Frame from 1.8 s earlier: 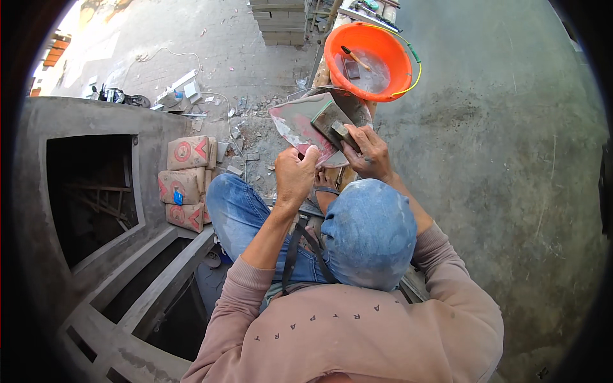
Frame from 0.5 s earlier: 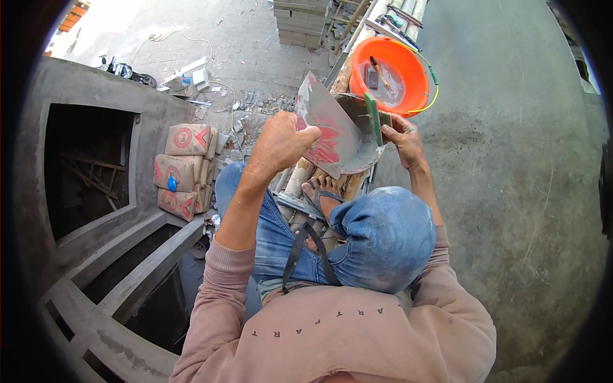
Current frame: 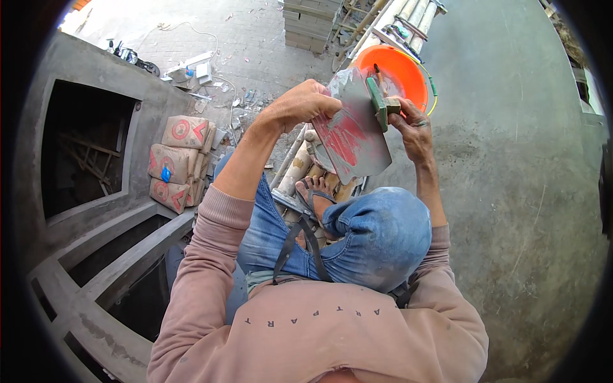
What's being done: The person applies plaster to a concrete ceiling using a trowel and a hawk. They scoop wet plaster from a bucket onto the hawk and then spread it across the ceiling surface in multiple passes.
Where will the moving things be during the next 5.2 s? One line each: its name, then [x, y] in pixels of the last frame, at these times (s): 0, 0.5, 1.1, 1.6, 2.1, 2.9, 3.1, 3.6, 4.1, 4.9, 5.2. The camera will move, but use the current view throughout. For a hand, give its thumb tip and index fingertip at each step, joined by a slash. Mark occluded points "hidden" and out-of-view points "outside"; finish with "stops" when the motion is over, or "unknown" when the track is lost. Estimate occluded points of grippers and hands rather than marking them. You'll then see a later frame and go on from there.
red flat plastering sheet (hawk): [351, 134] [335, 138] [274, 90] [258, 82] [272, 93] [300, 99] [305, 108] [314, 107] [316, 110] [277, 104] [280, 99]
small green hand float: [379, 103] [369, 129] [402, 137] [404, 103] [387, 103] stops
wooden-handled pointed trowel: [311, 136] [311, 136] [311, 136] [311, 136] [318, 131] [351, 146] [364, 144] [367, 133] [354, 156] [363, 148] [368, 142]
left hand: [337, 108]/[329, 115] [320, 117]/[311, 124] [247, 93]/[246, 101] [254, 92]/[262, 97] [274, 106]/[283, 112] [307, 114]/[309, 129] [303, 124]/[312, 138] [320, 127]/[320, 137] [312, 123]/[321, 133] [272, 115]/[275, 122] [266, 108]/[266, 105]
right hand: [388, 115]/[388, 96] [384, 141]/[385, 127] [415, 139]/[413, 134] [416, 101]/[415, 98] [324, 138]/[318, 134] [367, 160]/[367, 156] [373, 163]/[375, 158] [373, 147]/[376, 143] [367, 165]/[370, 163] [389, 158]/[387, 159] [399, 154]/[396, 156]

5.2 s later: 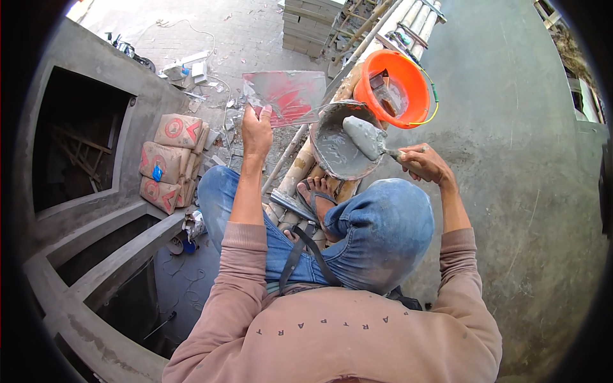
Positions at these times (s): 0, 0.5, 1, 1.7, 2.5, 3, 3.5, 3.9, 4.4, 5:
red flat plastering sheet (hawk): [284, 97] [328, 127] [328, 116] [316, 109] [267, 35] hidden hidden hidden hidden hidden
wooden-handled pointed trowel: [374, 143] [367, 120] [370, 110] [388, 137] hidden hidden hidden hidden hidden hidden
left hand: [269, 105]/[269, 102] [311, 119]/[318, 115] [308, 112]/[313, 106] [294, 111]/[299, 103] [235, 52]/[240, 51] unknown
right hand: [402, 156]/[398, 158] [393, 150]/[395, 129] [394, 151]/[399, 130] [404, 147]/[398, 153] [320, 57]/[308, 41] unknown

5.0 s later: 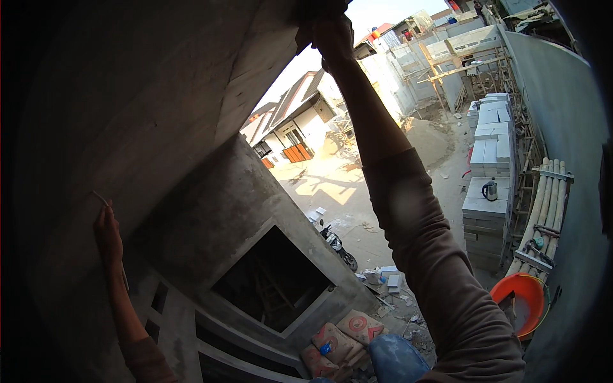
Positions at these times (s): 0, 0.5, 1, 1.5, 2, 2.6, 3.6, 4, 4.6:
red flat plastering sheet (hawk): [316, 17] [201, 43] [179, 63] [247, 41] [236, 29] [216, 9] outside outside [74, 47]
right hand: [329, 0]/[310, 18] [181, 99]/[209, 50] [166, 121]/[191, 69] [277, 40]/[273, 39] outside [160, 51]/[205, 0] outside outside [65, 128]/[66, 67]

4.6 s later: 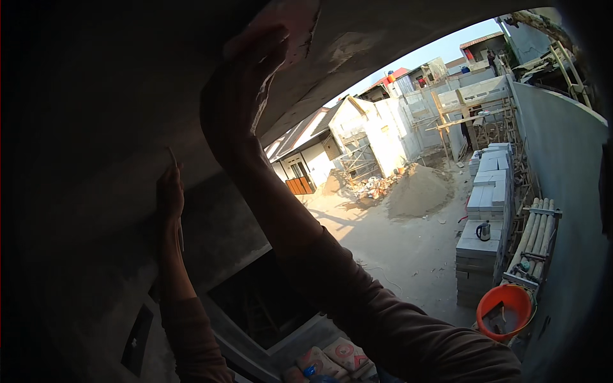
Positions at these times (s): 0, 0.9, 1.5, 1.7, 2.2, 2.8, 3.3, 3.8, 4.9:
red flat plastering sheet (hawk): [283, 27] [254, 60] [245, 64] [224, 115] [271, 80] [433, 17] [399, 2] [359, 46] [411, 9]
right hand: [227, 71]/[277, 35] [238, 101]/[256, 54] [211, 97]/[245, 64] [216, 165]/[230, 123] [308, 88]/[297, 84] [470, 53]/[461, 45] [361, 46]/[396, 5] [337, 92]/[351, 54] [366, 31]/outside

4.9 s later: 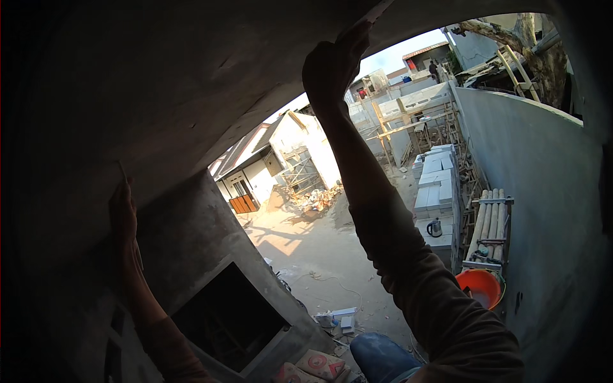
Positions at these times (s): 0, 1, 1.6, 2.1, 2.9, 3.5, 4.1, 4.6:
red flat plastering sheet (hawk): [366, 19] [249, 44] [216, 76] [248, 105] [173, 159] [311, 281] [282, 309] [274, 311]
left hand: [124, 181]/[132, 176] [125, 179]/[134, 177] [126, 182]/[133, 180] [126, 180]/[133, 177] [121, 203]/[130, 203] [146, 201]/[157, 208] stops
right hand: [320, 40]/[358, 8] [231, 93]/[249, 44] [189, 107]/[219, 73] [228, 115]/[236, 95] [175, 218]/[181, 176] [318, 288]/[315, 291] [298, 320]/[298, 319] [290, 315]/[287, 315]

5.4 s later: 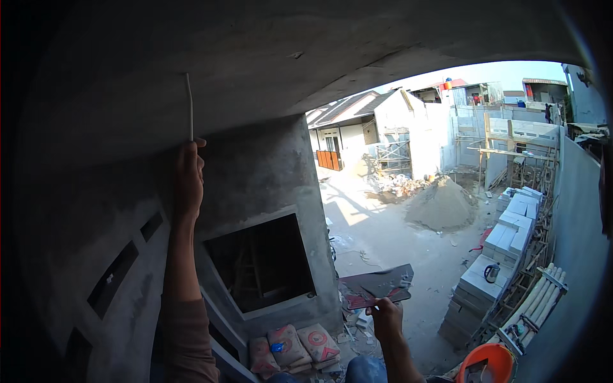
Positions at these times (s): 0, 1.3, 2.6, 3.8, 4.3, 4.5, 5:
red flat plastering sheet (hawk): [376, 287] [424, 282] [453, 297] [402, 301] [427, 321] [426, 337] [414, 351]
left hand: [192, 136]/[207, 142] [207, 149]/[206, 131] [255, 223]/[249, 209] [375, 301]/[381, 302] [402, 326]/[406, 324] [405, 339]/[408, 337] [403, 360]/[402, 360]
right hand: [372, 303]/[371, 304] [433, 295]/[431, 301] [463, 310]/[461, 312] outside [497, 364]/[497, 366] [508, 369]/[507, 367] outside

